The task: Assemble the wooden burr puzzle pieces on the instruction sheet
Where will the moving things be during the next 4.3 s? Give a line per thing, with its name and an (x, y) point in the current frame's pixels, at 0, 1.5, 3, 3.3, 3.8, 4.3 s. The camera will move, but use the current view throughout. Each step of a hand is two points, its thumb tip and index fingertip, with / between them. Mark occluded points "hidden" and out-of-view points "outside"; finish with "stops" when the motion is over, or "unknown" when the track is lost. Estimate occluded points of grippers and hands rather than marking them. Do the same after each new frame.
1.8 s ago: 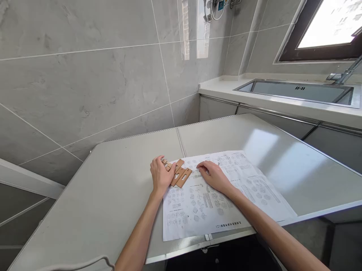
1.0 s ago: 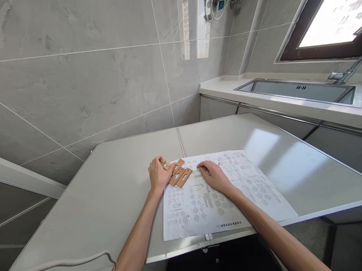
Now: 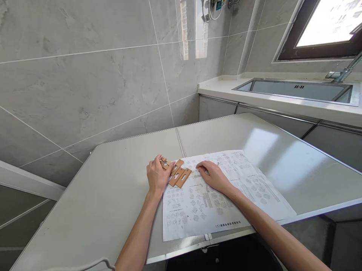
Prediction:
short notched wooden block: (163, 161) (192, 176) (192, 171) (180, 166) (183, 172) (184, 168)
short notched wooden block: (165, 165) (193, 180) (198, 172) (197, 170) (199, 168) (198, 167)
short notched wooden block: hidden (197, 180) (201, 174) (202, 169) (204, 167) (205, 167)
left hand: (173, 162)/(163, 156) (204, 186)/(197, 165) (193, 173)/(195, 163) (183, 165)/(184, 162) (182, 160)/(189, 163) (181, 162)/(190, 164)
right hand: (201, 169)/(197, 170) (195, 172)/(190, 178) (198, 169)/(194, 175) (198, 169)/(192, 171) (199, 166)/(194, 169) (201, 161)/(194, 165)

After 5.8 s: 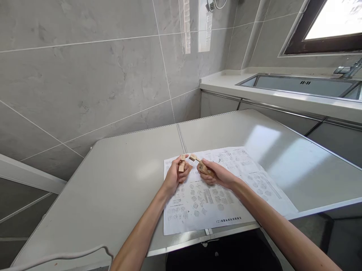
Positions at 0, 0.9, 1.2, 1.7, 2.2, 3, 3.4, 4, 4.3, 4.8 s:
short notched wooden block: (182, 165) (187, 160) (190, 159) (194, 157) (196, 157) (199, 160) (196, 158) (198, 160) (198, 160) (192, 157)
short notched wooden block: (196, 160) (193, 161) (193, 163) (194, 161) (194, 161) (194, 163) (191, 161) (192, 161) (191, 162) (186, 159)
short notched wooden block: (203, 169) (197, 173) (204, 173) (205, 170) (205, 171) (204, 172) (200, 176) (201, 176) (200, 176) (199, 173)
left hand: (184, 157)/(190, 160) (192, 163)/(196, 156) (195, 167)/(197, 156) (193, 163)/(196, 156) (196, 165)/(196, 159) (197, 165)/(197, 164) (191, 161)/(193, 159) (195, 165)/(195, 159) (196, 164)/(196, 162) (189, 159)/(190, 158)
right hand: (201, 159)/(206, 173) (195, 169)/(196, 173) (195, 171)/(195, 172) (195, 168)/(203, 173) (196, 168)/(204, 173) (195, 171)/(204, 176) (194, 170)/(198, 175) (195, 168)/(201, 174) (194, 170)/(200, 174) (198, 162)/(196, 171)

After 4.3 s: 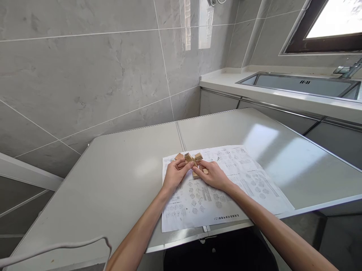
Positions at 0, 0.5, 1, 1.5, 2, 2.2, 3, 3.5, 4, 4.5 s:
short notched wooden block: (197, 158) (190, 155) (185, 153) (185, 159) (188, 160) (188, 160) (187, 165) stops
short notched wooden block: (190, 160) (185, 157) (180, 156) (189, 162) (190, 165) (190, 166) (188, 170) (189, 168) (191, 168) (192, 167)
short notched wooden block: (199, 174) (197, 171) (199, 158) (201, 155) (202, 156) (198, 163) (195, 164) stops
left hand: (195, 162)/(194, 160) (188, 157)/(189, 156) (180, 153)/(181, 154) (183, 155)/(189, 155) (185, 155)/(192, 159) (186, 156)/(192, 158) (184, 158)/(185, 161) (199, 171)/(191, 159) (202, 174)/(196, 160) (201, 172)/(196, 158)
right hand: (193, 168)/(199, 172) (196, 160)/(195, 170) (200, 156)/(197, 161) (204, 152)/(202, 159) (205, 152)/(200, 162) (198, 158)/(199, 164) (194, 168)/(192, 164) (196, 165)/(193, 161) (196, 165)/(191, 162) (197, 160)/(196, 166)

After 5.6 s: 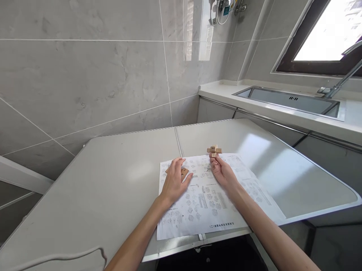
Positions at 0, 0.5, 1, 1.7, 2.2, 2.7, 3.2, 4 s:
short notched wooden block: (214, 151) (225, 152) (231, 155) stops
short notched wooden block: (214, 153) (225, 152) (231, 155) (230, 155) hidden hidden hidden hidden
short notched wooden block: (215, 151) (227, 153) (233, 155) (231, 155) hidden hidden hidden hidden
flat notched wooden slat: (176, 167) (176, 167) (176, 167) (176, 167) (176, 167) (185, 167) (184, 166) (185, 158)
flat slotted wooden slat: hidden hidden hidden (183, 172) (183, 172) (183, 172) (184, 177) (202, 158)
flat slotted wooden slat: (184, 173) (184, 173) (184, 173) (184, 173) (184, 173) (185, 181) stops
left hand: (191, 174)/(188, 160) (190, 175)/(188, 163) (190, 175)/(189, 164) (188, 174)/(183, 162) (190, 174)/(182, 162) (176, 165)/(174, 170) (180, 167)/(176, 173) (179, 159)/(180, 166)
right hand: (215, 154)/(216, 153) (221, 155)/(224, 150) (230, 154)/(230, 152) (207, 156)/(210, 161) (197, 163)/(200, 167) (191, 175)/(192, 175) (188, 188)/(191, 180) (203, 157)/(201, 163)

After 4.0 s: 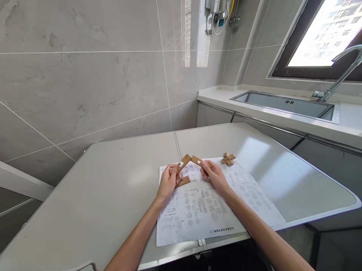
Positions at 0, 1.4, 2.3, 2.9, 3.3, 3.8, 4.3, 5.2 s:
flat notched wooden slat: (183, 163) (191, 168) (190, 170) (191, 171) (191, 171) (190, 174) (191, 172) (190, 167)
flat slotted wooden slat: (200, 163) (197, 160) (194, 163) (194, 164) (193, 165) (191, 167) stops
left hand: (178, 164)/(179, 171) (186, 170)/(185, 175) (186, 170)/(184, 176) (187, 171)/(186, 177) (187, 171)/(186, 177) (189, 171)/(187, 177) (189, 172)/(188, 177) (185, 169)/(184, 174)
right hand: (202, 162)/(200, 168) (202, 164)/(196, 156) (199, 169)/(194, 159) (199, 170)/(193, 159) (198, 170)/(192, 159) (196, 173)/(191, 161) (196, 174)/(190, 161) (195, 175)/(195, 158)

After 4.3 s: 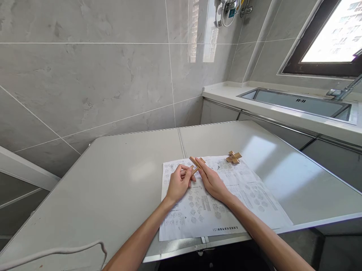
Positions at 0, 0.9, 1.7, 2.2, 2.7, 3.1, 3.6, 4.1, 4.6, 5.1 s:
flat notched wooden slat: (195, 169) (194, 164) (183, 156) (181, 154) (181, 158) (189, 162) (189, 164) (190, 164) (193, 165) (195, 165)
flat slotted wooden slat: (196, 164) (196, 163) (183, 155) (181, 153) (184, 155) (192, 160) (193, 163) (193, 162) (196, 163) (196, 165)
flat slotted wooden slat: hidden hidden (186, 179) (188, 177) (197, 162) (200, 162) (198, 163) (198, 162) (196, 165) (195, 167)
left hand: (193, 168)/(191, 174) (190, 165)/(188, 171) (178, 159)/(179, 165) (177, 159)/(177, 162) (180, 162)/(179, 165) (184, 167)/(185, 169) (186, 168)/(186, 171) (186, 168)/(186, 170) (188, 170)/(189, 170) (189, 170)/(190, 170)
right hand: (200, 171)/(194, 157) (199, 171)/(200, 154) (193, 179)/(188, 173) (194, 177)/(192, 177) (202, 165)/(203, 170) (204, 165)/(206, 172) (202, 167)/(206, 174) (202, 166)/(208, 175) (199, 168)/(204, 175) (200, 172)/(203, 178)

